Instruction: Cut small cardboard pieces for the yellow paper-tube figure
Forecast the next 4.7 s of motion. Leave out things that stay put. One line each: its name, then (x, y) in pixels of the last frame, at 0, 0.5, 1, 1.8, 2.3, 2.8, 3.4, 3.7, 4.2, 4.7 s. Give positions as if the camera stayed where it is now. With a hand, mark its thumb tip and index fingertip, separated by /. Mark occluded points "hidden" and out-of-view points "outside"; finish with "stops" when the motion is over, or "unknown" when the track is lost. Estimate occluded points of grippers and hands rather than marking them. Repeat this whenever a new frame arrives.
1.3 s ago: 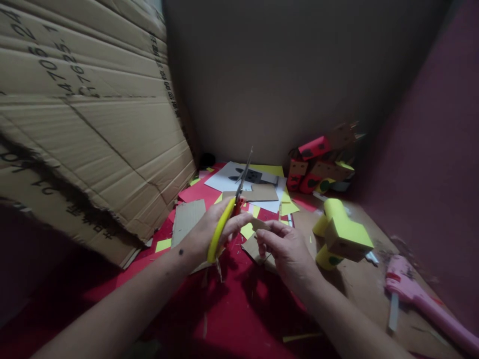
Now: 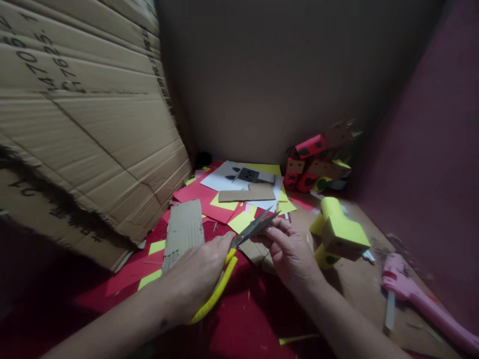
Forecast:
yellow and red handled scissors: (235, 245) (234, 247) (234, 247) (237, 204) (247, 207) (230, 240) (235, 250) stops
left hand: (233, 259)/(240, 246) (231, 263)/(240, 251) (227, 261)/(233, 259) (249, 224)/(246, 223) (258, 230)/(257, 214) (228, 256)/(239, 236) (231, 264)/(241, 245) (233, 264)/(242, 249) (232, 261)/(239, 254) (226, 269)/(236, 256)
right hand: (265, 226)/(267, 226) (264, 227)/(266, 227) (263, 228)/(266, 228) (261, 232)/(261, 233) (259, 232)/(258, 238) (270, 224)/(271, 227) (270, 223)/(271, 223) (269, 225)/(270, 225) stops

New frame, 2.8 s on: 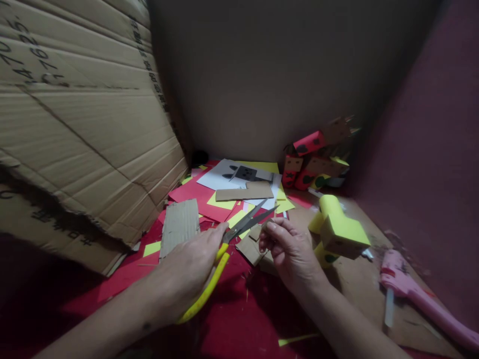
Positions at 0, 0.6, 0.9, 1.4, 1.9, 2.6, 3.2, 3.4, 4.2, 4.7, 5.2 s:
yellow and red handled scissors: (227, 240) (233, 251) (234, 250) (233, 250) (233, 250) (230, 217) (232, 245) (232, 247) (236, 226) (238, 212) (234, 211)
small brown cardboard piece: (266, 222) (266, 229) (266, 229) (263, 228) (263, 229) (258, 231) (267, 228) (264, 228) (260, 228) (256, 238) (255, 232)
left hand: (225, 258)/(236, 236) (228, 266)/(238, 245) (230, 265)/(239, 250) (229, 262)/(236, 254) (223, 270)/(233, 257) (237, 233)/(237, 234) (228, 258)/(236, 243) (225, 270)/(234, 250) unknown
right hand: (267, 223)/(269, 227) (268, 222)/(269, 223) (267, 224)/(268, 225) (266, 225)/(266, 226) (266, 226)/(266, 225) (261, 229)/(260, 229) (266, 227)/(266, 229) (264, 228)/(265, 229) (263, 229)/(262, 229) (253, 242)/(257, 238) (261, 235)/(261, 230)

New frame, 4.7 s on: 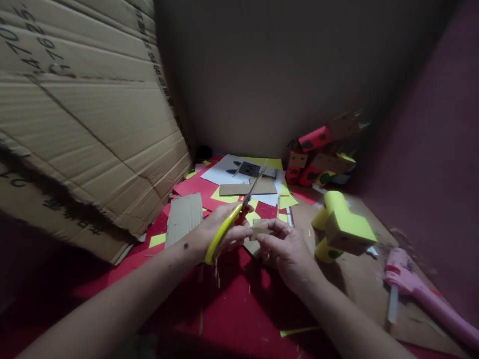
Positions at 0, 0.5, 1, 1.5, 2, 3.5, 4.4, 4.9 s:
yellow and red handled scissors: (242, 205) (238, 205) (248, 212) (244, 231) (247, 233) (245, 234) (232, 199) (229, 198)
small brown cardboard piece: (260, 231) (259, 226) (263, 228) (270, 220) (271, 221) (270, 222) (262, 226) (255, 231)
left hand: (256, 230)/(253, 224) (255, 227)/(253, 213) (256, 230)/(258, 221) (245, 241)/(249, 239) (251, 247)/(253, 243) (247, 249)/(251, 244) (251, 222)/(248, 221) (249, 219)/(245, 202)
right hand: (257, 236)/(261, 232) (265, 229)/(265, 224) (264, 225)/(266, 228) (274, 217)/(272, 213) (273, 218)/(273, 212) (272, 218)/(275, 217) (256, 234)/(260, 236) (254, 242)/(254, 240)

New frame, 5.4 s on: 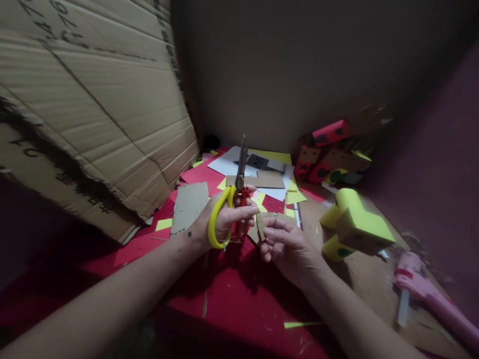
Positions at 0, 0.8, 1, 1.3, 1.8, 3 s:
yellow and red handled scissors: (238, 187) (245, 197) (247, 199) (248, 201) (268, 198) (259, 193)
small brown cardboard piece: (260, 226) (263, 226) (266, 223) (279, 225) (283, 236) (283, 236)
small brown cardboard piece: hidden hidden hidden (266, 223) (266, 223) (281, 219)
left hand: (259, 207)/(255, 190) (263, 222)/(259, 202) (265, 221)/(262, 205) (266, 224)/(257, 218) (272, 226)/(268, 210) (272, 220)/(274, 199)
right hand: (266, 229)/(264, 224) (269, 231)/(267, 224) (267, 226)/(270, 224) (280, 219)/(285, 218) (284, 224)/(287, 214) (282, 219)/(285, 221)

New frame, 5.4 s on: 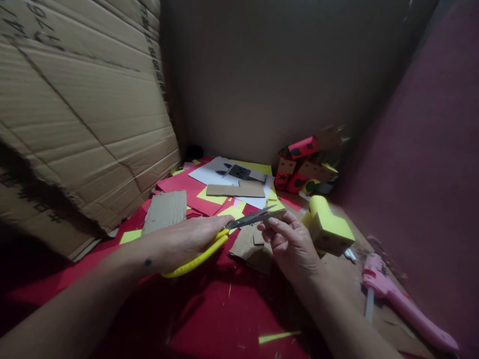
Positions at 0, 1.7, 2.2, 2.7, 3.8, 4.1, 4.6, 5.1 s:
yellow and red handled scissors: (231, 226) (234, 229) (235, 231) (228, 210) (236, 225) (238, 228) stops
left hand: (227, 237)/(229, 244) (234, 241)/(236, 244) (231, 240)/(232, 247) (227, 225)/(225, 234) (238, 235)/(244, 228) (238, 241)/(244, 237) (237, 243)/(237, 241) (237, 244)/(240, 241)
right hand: (270, 219)/(277, 218) (267, 220)/(270, 214) (266, 220)/(270, 215) (262, 222)/(266, 220) (271, 215)/(273, 216) (273, 214)/(274, 214) (269, 216)/(270, 213) (269, 218)/(273, 216)

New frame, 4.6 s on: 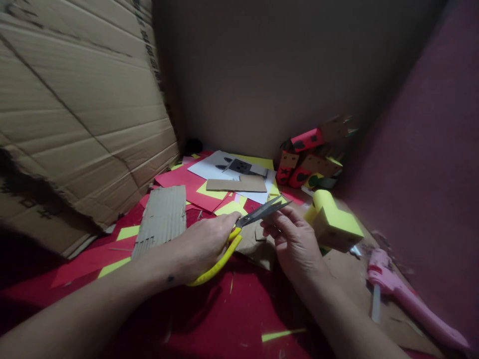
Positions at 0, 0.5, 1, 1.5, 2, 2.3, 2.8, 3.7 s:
yellow and red handled scissors: (239, 224) (239, 225) (238, 225) (238, 227) (238, 229) (226, 202) (231, 197) (228, 195)
small brown cardboard piece: (271, 212) (270, 214) (269, 215) (269, 215) (268, 217) (265, 218) (253, 226) (247, 230)
left hand: (238, 239)/(239, 236) (238, 241)/(242, 236) (234, 238)/(241, 235) (230, 240)/(240, 234) (226, 241)/(232, 239) (226, 222)/(226, 214) (251, 224)/(248, 207) (242, 220)/(242, 202)
right hand: (272, 211)/(273, 208) (272, 213)/(276, 211) (271, 214)/(277, 213) (271, 215)/(276, 212) (270, 214)/(275, 213) (267, 216)/(275, 214) (253, 231)/(258, 215) (250, 237)/(260, 220)

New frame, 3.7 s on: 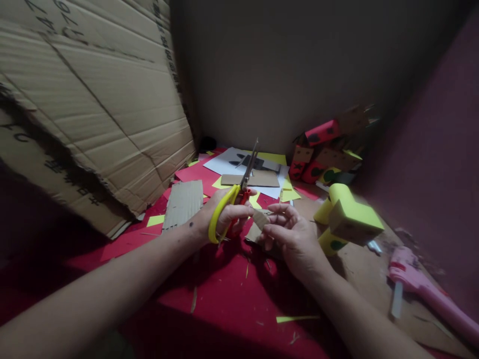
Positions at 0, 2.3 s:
yellow and red handled scissors: (242, 186) (252, 205)
small brown cardboard piece: (260, 219) (279, 205)
left hand: (256, 210)/(255, 194) (253, 218)/(264, 200)
right hand: (264, 225)/(273, 210) (278, 206)/(283, 205)

